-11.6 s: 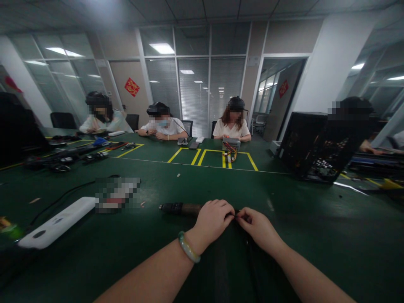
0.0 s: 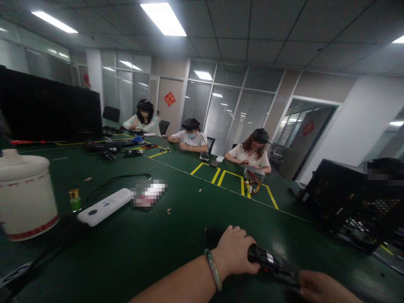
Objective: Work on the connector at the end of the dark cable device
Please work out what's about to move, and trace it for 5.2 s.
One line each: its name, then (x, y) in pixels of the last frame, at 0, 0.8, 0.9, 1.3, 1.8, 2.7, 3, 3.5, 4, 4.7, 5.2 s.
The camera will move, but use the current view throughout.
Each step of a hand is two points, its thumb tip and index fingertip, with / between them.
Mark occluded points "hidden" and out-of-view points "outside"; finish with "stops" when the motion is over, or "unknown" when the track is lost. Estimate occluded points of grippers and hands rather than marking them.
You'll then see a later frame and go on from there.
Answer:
dark cylindrical electric screwdriver: (251, 252) (244, 251) (243, 253) (234, 248) (228, 246) (224, 246) stops
black power cable with connector: (299, 292) outside outside outside outside (270, 289) (272, 291) outside outside outside outside
left hand: (262, 272)/(254, 246) (254, 269)/(255, 249) (249, 265)/(253, 249) (249, 270)/(254, 247) (266, 268)/(269, 262) (264, 269)/(262, 267) (265, 274)/(264, 270) (266, 278)/(265, 275) (267, 277)/(265, 271) (266, 279)/(266, 272) (265, 279)/(265, 269)
right hand: (301, 291)/(307, 299) (281, 289)/(278, 289) (282, 288)/(280, 290) (282, 294)/(279, 296) (276, 274)/(276, 277) (271, 281)/(270, 284) (271, 277)/(269, 281) (267, 278)/(265, 283) (271, 274)/(271, 286) (268, 272)/(271, 285) (267, 274)/(270, 285)

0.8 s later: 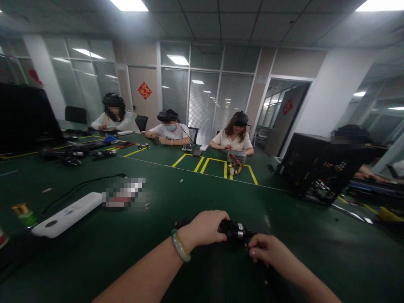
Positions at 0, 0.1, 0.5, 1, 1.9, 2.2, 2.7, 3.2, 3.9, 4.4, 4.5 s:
dark cylindrical electric screwdriver: (218, 227) (216, 229) (209, 227) (203, 226) (200, 227) stops
black power cable with connector: (263, 269) (264, 274) (263, 279) (256, 266) (243, 253) (244, 255) (247, 265) stops
left hand: (226, 241)/(229, 224) (222, 238)/(226, 224) (223, 243)/(227, 222) (238, 237)/(241, 232) (236, 239)/(235, 237) (237, 242)/(236, 239) (237, 246)/(236, 244) (238, 245)/(237, 240) stops
right hand: (251, 252)/(249, 252) (251, 251)/(251, 252) (251, 255)/(249, 257) (247, 240)/(246, 243) (244, 246)/(244, 249) (244, 243)/(242, 247) (239, 245)/(238, 250) (242, 241)/(243, 251) (240, 241)/(244, 250) stops

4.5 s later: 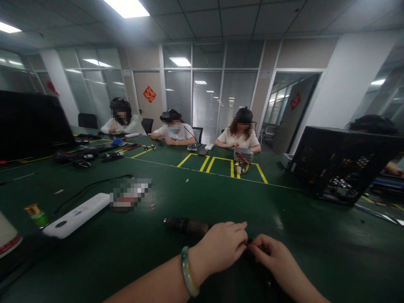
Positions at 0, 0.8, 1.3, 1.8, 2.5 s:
right hand: (250, 245)/(254, 255) (249, 254)/(249, 255) (250, 244)/(253, 255) stops

